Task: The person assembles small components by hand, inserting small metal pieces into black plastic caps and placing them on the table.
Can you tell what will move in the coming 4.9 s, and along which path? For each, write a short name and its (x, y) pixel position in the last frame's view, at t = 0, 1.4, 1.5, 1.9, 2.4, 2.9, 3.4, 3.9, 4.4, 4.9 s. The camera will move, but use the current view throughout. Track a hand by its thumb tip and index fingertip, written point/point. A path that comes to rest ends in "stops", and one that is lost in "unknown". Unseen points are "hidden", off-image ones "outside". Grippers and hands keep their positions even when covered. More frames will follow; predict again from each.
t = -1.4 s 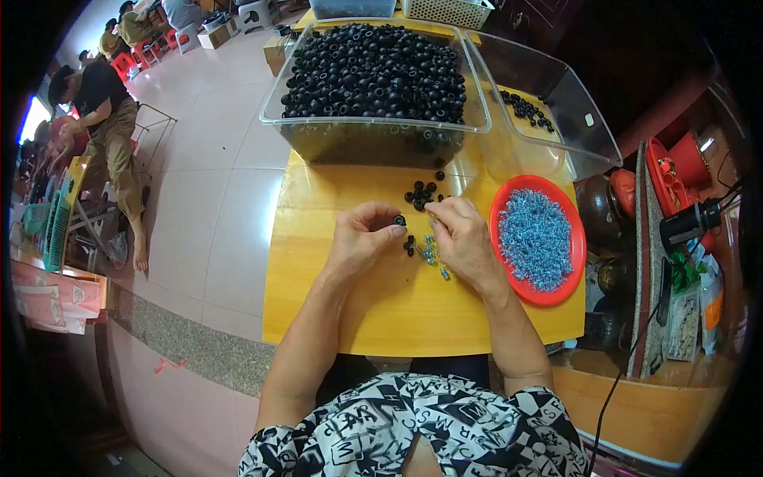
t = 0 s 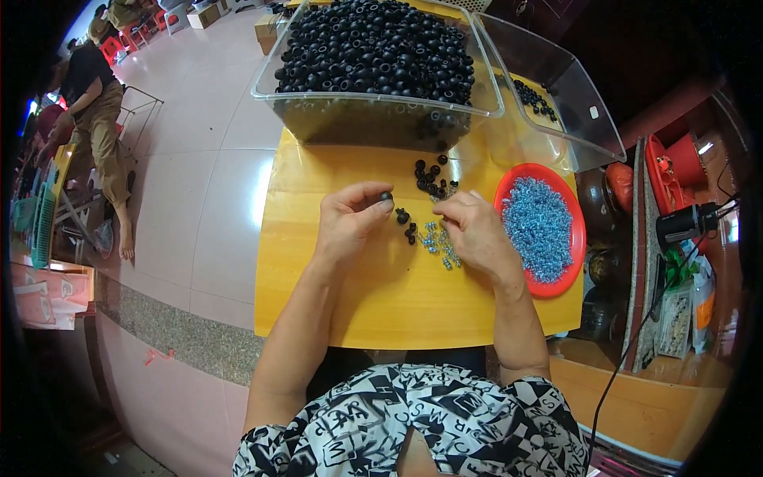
black plastic cap: (386, 197) (390, 202) (391, 205) (388, 201) (397, 201) (400, 201) (410, 216) (418, 219) (420, 220) (376, 183)
small metal spring: hidden hidden hidden hidden hidden (544, 206) (415, 217) (421, 218) (403, 201) (385, 184)
left hand: (390, 204)/(390, 188) (392, 206)/(394, 193) (392, 210)/(394, 196) (389, 207)/(391, 194) (391, 205)/(399, 191) (391, 201)/(398, 194) (402, 215)/(409, 204) (416, 224)/(420, 213) (418, 226)/(423, 215) (368, 187)/(376, 177)
right hand: (451, 217)/(442, 211) (467, 220)/(465, 217) (469, 218)/(468, 212) (535, 202)/(533, 187) (546, 217)/(547, 208) (543, 215)/(545, 207) (419, 220)/(419, 212) (422, 222)/(425, 220) (426, 217)/(428, 218) (428, 196)/(429, 198)

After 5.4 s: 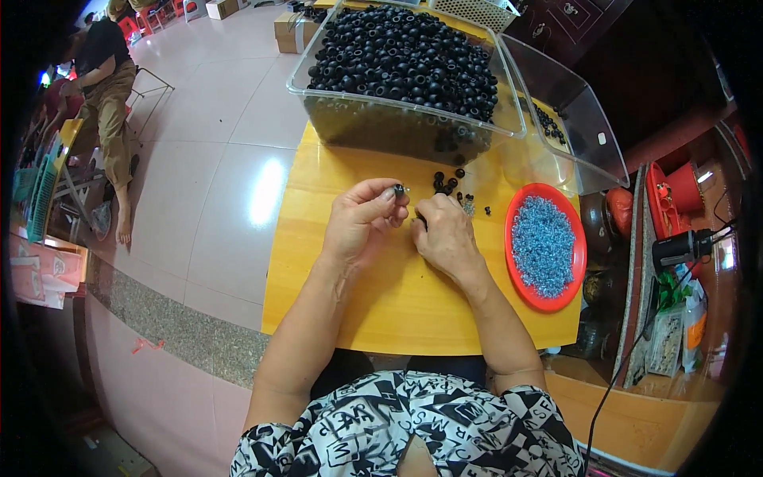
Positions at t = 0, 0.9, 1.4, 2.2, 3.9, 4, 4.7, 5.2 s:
black plastic cap: (398, 190) (428, 217) (430, 216) (427, 214) (437, 236) stops
small black plastic plunger: (420, 216) (434, 216) (440, 216) (450, 215) (442, 237) stops
left hand: (389, 192)/(397, 184) (422, 217)/(427, 208) (422, 216)/(427, 206) (420, 216)/(427, 206) (432, 242)/(439, 232) stops
right hand: (419, 222)/(423, 215) (436, 219)/(435, 214) (449, 217)/(442, 209) (464, 209)/(457, 205) (447, 239)/(448, 236) (446, 239)/(448, 237) (451, 236)/(451, 228) (447, 236)/(446, 235)

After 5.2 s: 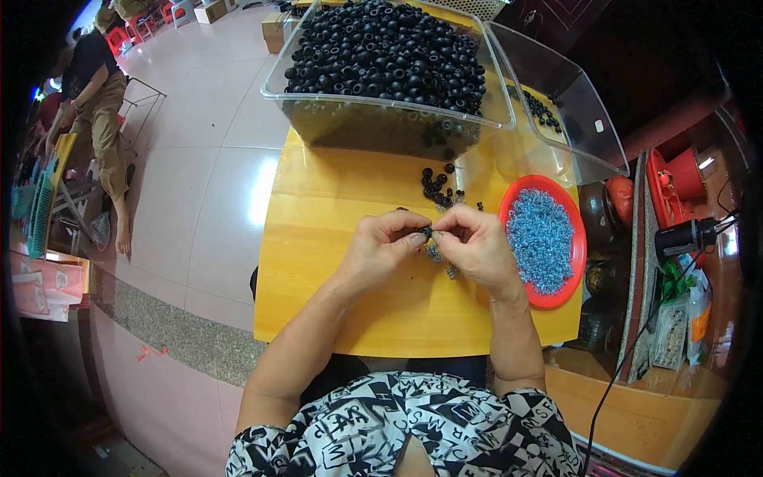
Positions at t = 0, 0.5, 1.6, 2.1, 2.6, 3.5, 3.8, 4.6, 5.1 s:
black plastic cap: (426, 233) (428, 236) (431, 249) (427, 238) (426, 232) (432, 233) (431, 241) (424, 223) (420, 225)
left hand: (423, 238)/(430, 228) (423, 244)/(427, 231) (426, 253)/(437, 241) (426, 249)/(428, 236) (427, 237)/(432, 229) (432, 241)/(440, 231) (426, 250)/(433, 232) (424, 227)/(428, 213) (419, 232)/(426, 215)
right hand: (436, 236)/(435, 234) (437, 237)/(437, 233) (443, 247)/(427, 248) (437, 238)/(432, 230) (448, 230)/(445, 224) (443, 237)/(442, 234) (440, 241)/(440, 239) (438, 231)/(436, 225) (447, 225)/(444, 219)

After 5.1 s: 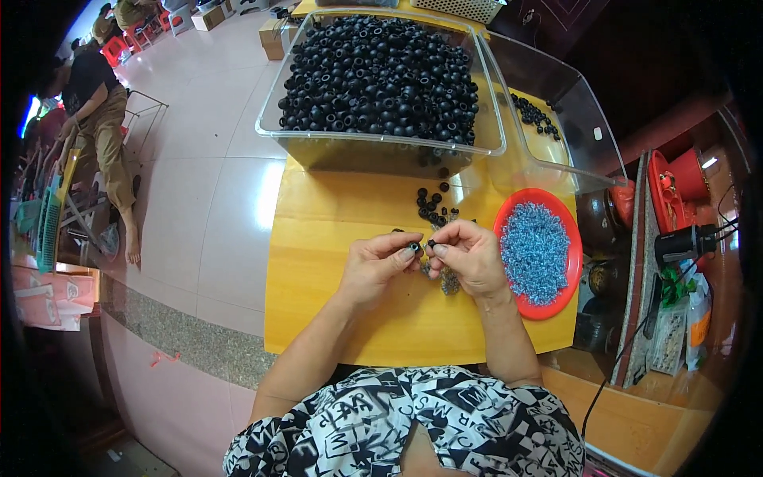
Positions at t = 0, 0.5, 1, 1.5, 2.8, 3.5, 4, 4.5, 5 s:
black plastic cap: (414, 247) (410, 244) (413, 283) (404, 291) (405, 298) hidden hidden hidden hidden
small black plastic plunger: (432, 243) (430, 238) (437, 271) (419, 291) (409, 295) hidden hidden hidden hidden
left hand: (412, 253)/(420, 237) (407, 250)/(410, 237) (408, 289)/(413, 277) (399, 296)/(402, 282) (404, 302)/(407, 292) (385, 286)/(387, 273) outside (430, 367)/(435, 347) (388, 242)/(391, 223)
right hand: (439, 247)/(437, 240) (437, 240)/(434, 234) (443, 272)/(440, 264) (426, 295)/(423, 286) (408, 300)/(412, 296) (550, 182)/(554, 178) (527, 266)/(528, 256) (528, 261)/(530, 250) (538, 258)/(537, 250)

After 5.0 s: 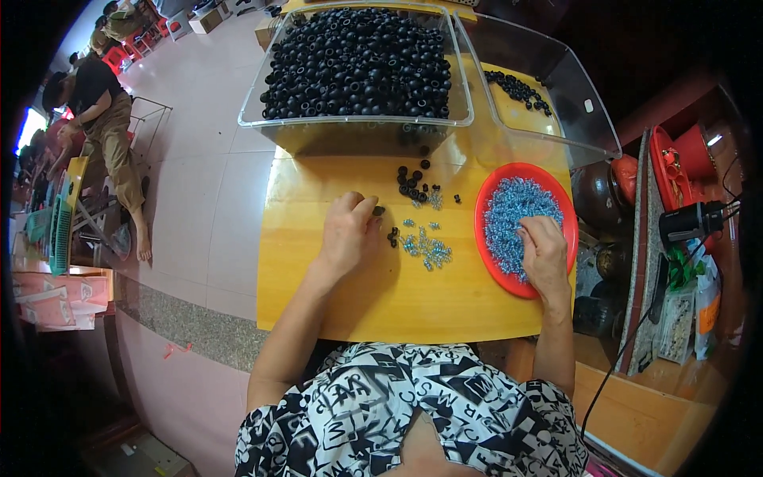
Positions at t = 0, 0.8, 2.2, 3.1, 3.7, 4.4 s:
black plastic cap: (378, 211) (392, 256) (383, 262) (368, 241) stops
small metal spring: (520, 227) (399, 253) (391, 263) hidden hidden hidden
left hand: (372, 220)/(374, 201) (386, 266)/(394, 250) (384, 269)/(384, 264) (367, 248)/(366, 237) (370, 246)/(369, 233) (372, 246)/(372, 232)
right hand: (526, 233)/(525, 225) (403, 258)/(401, 253) (393, 263)/(398, 267) (441, 226)/(439, 217) (561, 247)/(560, 232) (522, 229)/(521, 229)

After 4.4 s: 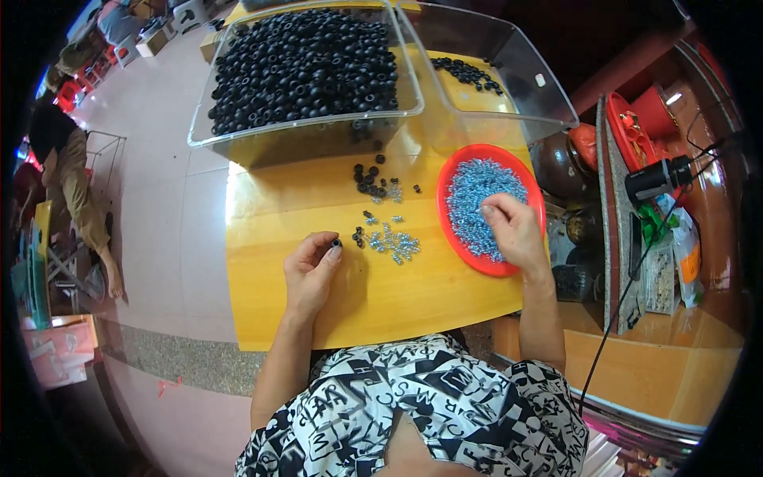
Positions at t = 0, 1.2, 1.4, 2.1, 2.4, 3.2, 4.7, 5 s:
black plastic cap: (336, 243) (331, 243) (331, 245) (345, 256) (338, 248) (326, 243) (345, 252) (349, 257)
small metal spring: hidden hidden (389, 217) (346, 256) (339, 248) (327, 243) hidden hidden
left hand: (338, 250)/(335, 236) (333, 249)/(330, 234) (328, 252)/(330, 235) (344, 263)/(347, 245) (333, 256)/(339, 241) (319, 250)/(325, 233) (345, 255)/(348, 243) (347, 261)/(351, 249)
right hand: (486, 210)/(485, 210) (408, 207)/(400, 204) (398, 216)/(391, 212) (356, 258)/(355, 251) (382, 218)/(384, 210) (367, 224)/(369, 221) (359, 251)/(357, 246) (357, 255)/(357, 252)

